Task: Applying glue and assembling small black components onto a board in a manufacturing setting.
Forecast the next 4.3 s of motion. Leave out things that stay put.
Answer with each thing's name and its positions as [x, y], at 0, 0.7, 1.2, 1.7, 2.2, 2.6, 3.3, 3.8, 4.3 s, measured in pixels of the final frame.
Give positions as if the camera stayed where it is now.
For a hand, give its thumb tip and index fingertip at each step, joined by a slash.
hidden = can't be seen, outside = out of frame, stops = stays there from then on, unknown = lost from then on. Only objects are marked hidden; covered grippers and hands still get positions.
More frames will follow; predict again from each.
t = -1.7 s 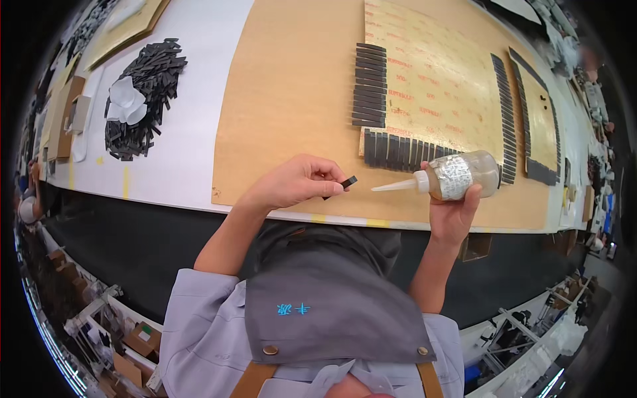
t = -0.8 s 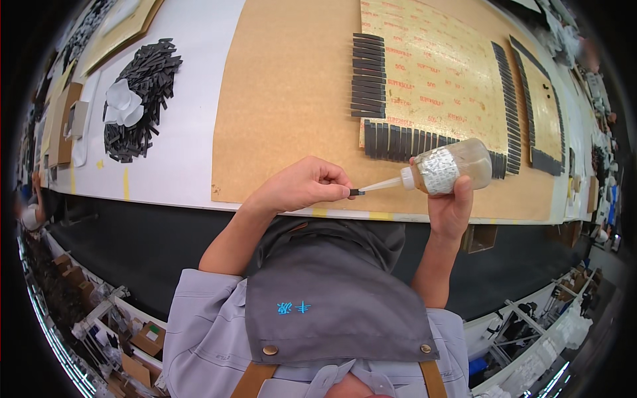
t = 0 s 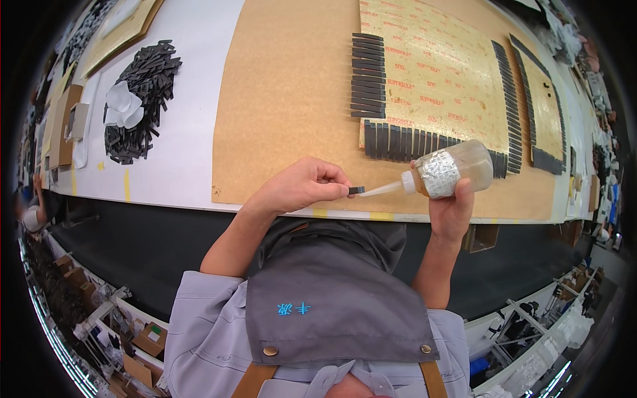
clear glue bottle with nozzle: [448, 171] [456, 173] [450, 169] [443, 169] [442, 171] [447, 172] [443, 176] [465, 181] hidden
small black strip: [353, 190] [351, 181] [343, 188] [343, 192] [342, 194] [343, 195] [342, 193] [358, 30] [368, 34]
left hand: [345, 191]/[345, 195] [343, 183]/[345, 185] [328, 192]/[332, 191] [331, 197]/[333, 196] [330, 198]/[332, 198] [328, 199]/[332, 198] [328, 195]/[330, 197] [352, 31]/[346, 34] [367, 32]/[360, 32]
right hand: [468, 183]/[454, 151] [478, 188]/[460, 150] [475, 185]/[458, 149] [468, 186]/[448, 149] [464, 187]/[446, 152] [471, 188]/[452, 153] [466, 192]/[443, 156] [489, 201]/[464, 164] unknown

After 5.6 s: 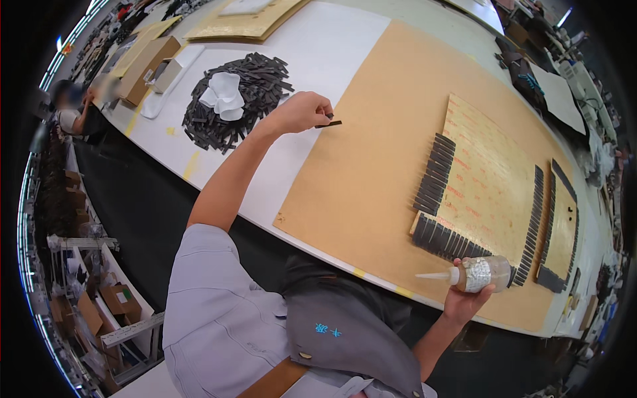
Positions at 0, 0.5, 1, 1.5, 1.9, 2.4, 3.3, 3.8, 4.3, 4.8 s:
clear glue bottle with nozzle: [483, 274] [484, 274] [483, 273] [483, 271] [481, 271] [473, 267] [469, 267] [472, 269] [473, 271] [480, 274]
small black strip: [329, 123] [359, 187] [377, 225] [393, 237] [390, 246] [395, 264] [394, 263] [395, 263] [395, 263] [398, 255]
small black strip: [326, 114] [341, 134] [357, 157] stops
left hand: [327, 119]/[325, 116] [356, 169]/[357, 162] [374, 226]/[375, 228] [389, 236]/[392, 240] [392, 250]/[393, 249] [389, 263]/[386, 266] [389, 261]/[385, 265] [389, 261]/[385, 266] [392, 259]/[388, 265] [394, 250]/[393, 252]

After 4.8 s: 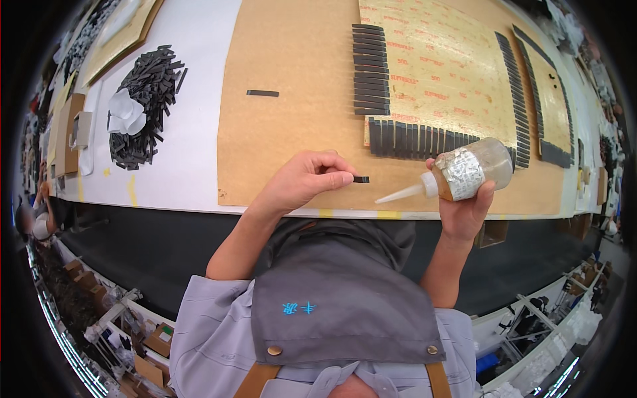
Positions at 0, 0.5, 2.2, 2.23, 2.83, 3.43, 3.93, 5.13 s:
clear glue bottle with nozzle: [470, 170] [463, 166] [454, 169] [454, 169] [456, 170] [482, 177] [479, 176] [476, 168]
small black strip: [358, 179] [349, 170] [350, 194] [349, 195] [354, 177] [365, 19] stops
small black strip: [263, 93] [263, 93] [263, 93] [263, 93] [263, 93] [263, 93] [263, 93] [284, 125]
left hand: [350, 176]/[352, 178] [339, 175]/[343, 173] [334, 196]/[334, 197] [334, 197]/[334, 197] [338, 177]/[337, 179] [365, 19]/[359, 21] [364, 25]/[359, 28] [277, 124]/[274, 124]
right hand: [497, 190]/[468, 146] [491, 183]/[468, 144] [478, 185]/[458, 150] [478, 186]/[457, 150] [480, 186]/[452, 150] [503, 194]/[484, 161] [501, 193]/[481, 160] [501, 186]/[477, 146]

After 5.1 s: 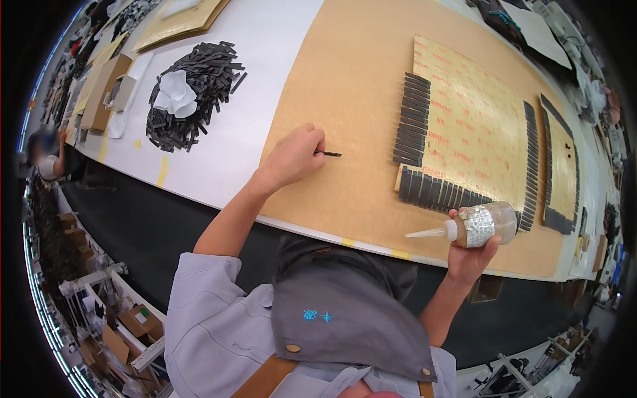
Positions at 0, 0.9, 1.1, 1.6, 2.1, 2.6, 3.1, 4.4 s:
clear glue bottle with nozzle: [484, 225] [466, 220] [463, 219] [462, 219] [465, 221] [462, 223] [470, 221] [465, 225]
small black strip: [328, 153] [385, 224] [385, 224] [385, 223] [385, 223] [385, 221] [386, 221] [383, 227]
left hand: [320, 150]/[317, 149] [376, 224]/[374, 229] [377, 224]/[375, 229] [377, 225]/[375, 230] [375, 225]/[373, 229] [374, 223]/[373, 227] [367, 224]/[368, 223] [366, 229]/[366, 228]
right hand: [503, 242]/[489, 206] [481, 232]/[474, 205] [479, 231]/[471, 204] [476, 232]/[469, 205] [480, 233]/[472, 206] [476, 236]/[471, 208] [487, 236]/[476, 204] [481, 240]/[469, 208]

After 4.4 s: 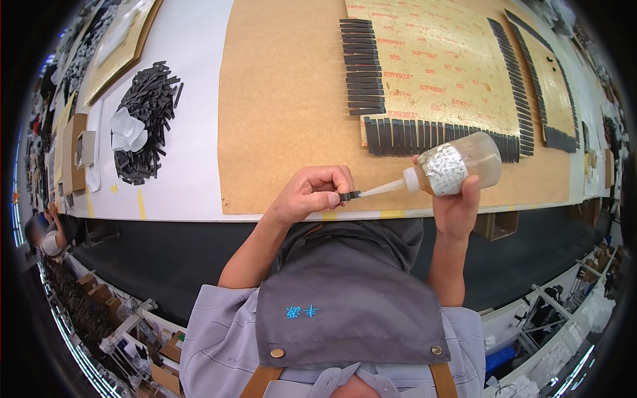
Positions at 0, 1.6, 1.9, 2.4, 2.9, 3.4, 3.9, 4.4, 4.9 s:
clear glue bottle with nozzle: [454, 166] [474, 167] [472, 166] [462, 152] [471, 166] [468, 160] [451, 162] [447, 163] [445, 166]
small black strip: [349, 196] [356, 19] stops
small black strip: [178, 96] [178, 96] [178, 96] [185, 99] [260, 109] [351, 183] [356, 196] stops
left hand: [337, 201]/[339, 199] [356, 19]/[351, 20] [344, 13]/[339, 14] [184, 102]/[185, 102] [262, 114]/[258, 113] [344, 184]/[347, 186] [353, 198]/[357, 199] [352, 198]/[356, 200] [354, 193]/[357, 196]
right hand: [476, 180]/[455, 146] [494, 182]/[477, 151] [494, 181]/[476, 150] [487, 166]/[467, 133] [496, 182]/[473, 143] [493, 173]/[475, 138] [472, 172]/[457, 143] [467, 172]/[452, 144] [465, 173]/[452, 147]

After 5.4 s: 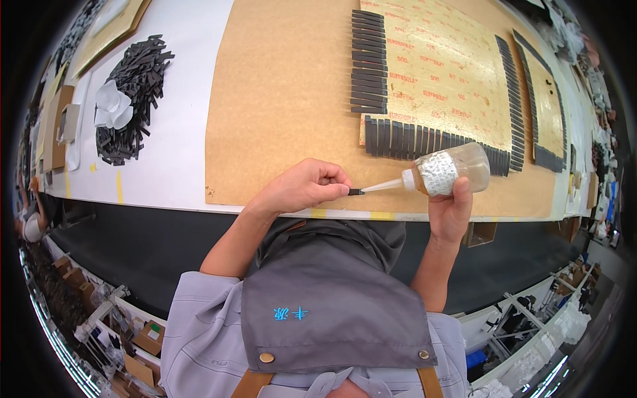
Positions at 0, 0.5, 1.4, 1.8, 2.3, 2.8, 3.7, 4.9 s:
clear glue bottle with nozzle: [448, 170] [444, 170] [445, 173] [464, 176] [455, 174] [444, 171] [443, 175] [448, 175]
small black strip: [352, 192] [353, 191] [353, 185] [352, 187] [335, 178] [337, 194] [340, 196] [340, 161]
left hand: [346, 189]/[347, 195] [346, 189]/[345, 196] [347, 185]/[345, 188] [344, 191]/[347, 191] [331, 182]/[334, 180] [324, 197]/[327, 197] [327, 199]/[330, 200] [331, 164]/[331, 166]
right hand: [467, 182]/[454, 154] [464, 182]/[452, 152] [467, 185]/[452, 156] [493, 190]/[462, 154] [481, 192]/[460, 153] [469, 189]/[450, 152] [464, 192]/[447, 155] [471, 192]/[449, 158]

